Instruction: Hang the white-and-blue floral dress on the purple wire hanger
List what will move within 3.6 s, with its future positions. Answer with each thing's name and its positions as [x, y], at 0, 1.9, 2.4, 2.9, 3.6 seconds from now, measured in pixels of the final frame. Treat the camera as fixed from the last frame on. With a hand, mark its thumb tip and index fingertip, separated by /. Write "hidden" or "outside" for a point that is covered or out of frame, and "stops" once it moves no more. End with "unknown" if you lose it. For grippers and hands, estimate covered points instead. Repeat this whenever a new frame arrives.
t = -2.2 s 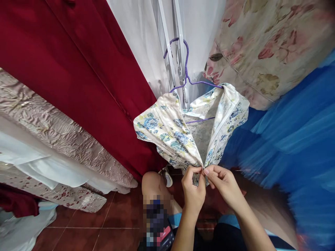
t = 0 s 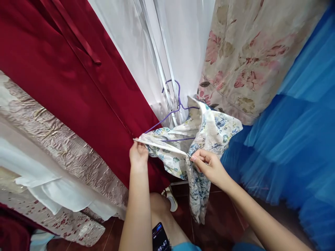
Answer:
white-and-blue floral dress: [198, 148] [216, 231] [229, 232] [223, 202] [186, 163]
left hand: [138, 139]/[138, 138] [218, 205]/[226, 220] outside [169, 191]/[169, 191] [162, 129]/[165, 130]
right hand: [192, 156]/[195, 164] outside/[228, 245] outside unknown

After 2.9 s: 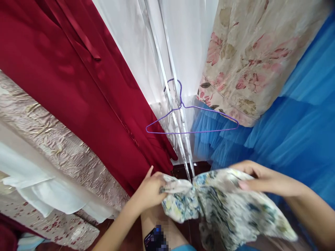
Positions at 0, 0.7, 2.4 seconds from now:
white-and-blue floral dress: [222, 204] [186, 164] [198, 160]
left hand: [168, 192]/[168, 192] [162, 128]/[165, 130] [145, 138]/[146, 138]

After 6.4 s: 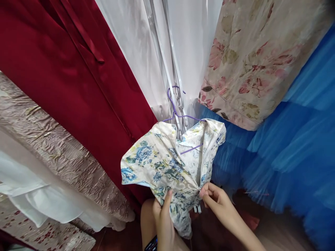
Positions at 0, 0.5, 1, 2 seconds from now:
white-and-blue floral dress: [175, 169] [182, 168] [184, 167] [185, 166]
left hand: [169, 191]/[162, 185] [197, 199]/[197, 192] [199, 198]/[201, 199] [200, 197]/[201, 202]
right hand: [200, 190]/[204, 200] [202, 195]/[205, 205] [204, 196]/[209, 206] [191, 157]/[193, 165]

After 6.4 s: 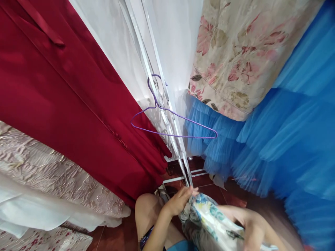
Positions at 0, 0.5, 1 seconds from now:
white-and-blue floral dress: [212, 224] [215, 200] [183, 173]
left hand: [191, 184]/[199, 200] [165, 193]/[154, 196] unknown

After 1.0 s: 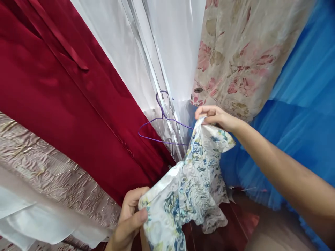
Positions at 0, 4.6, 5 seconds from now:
white-and-blue floral dress: [191, 181] [180, 164] [177, 166]
right hand: [202, 124]/[197, 120] [198, 189]/[200, 189] [202, 187]/[206, 195]

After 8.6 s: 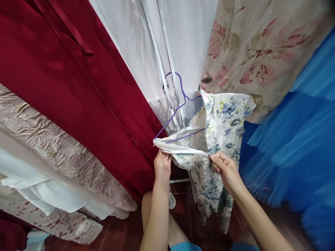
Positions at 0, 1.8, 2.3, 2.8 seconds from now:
white-and-blue floral dress: [215, 146] [216, 194] [218, 238] [232, 231]
right hand: [210, 156]/[211, 163] [225, 187]/[218, 188] [213, 219]/[203, 213] [290, 235]/[257, 229]

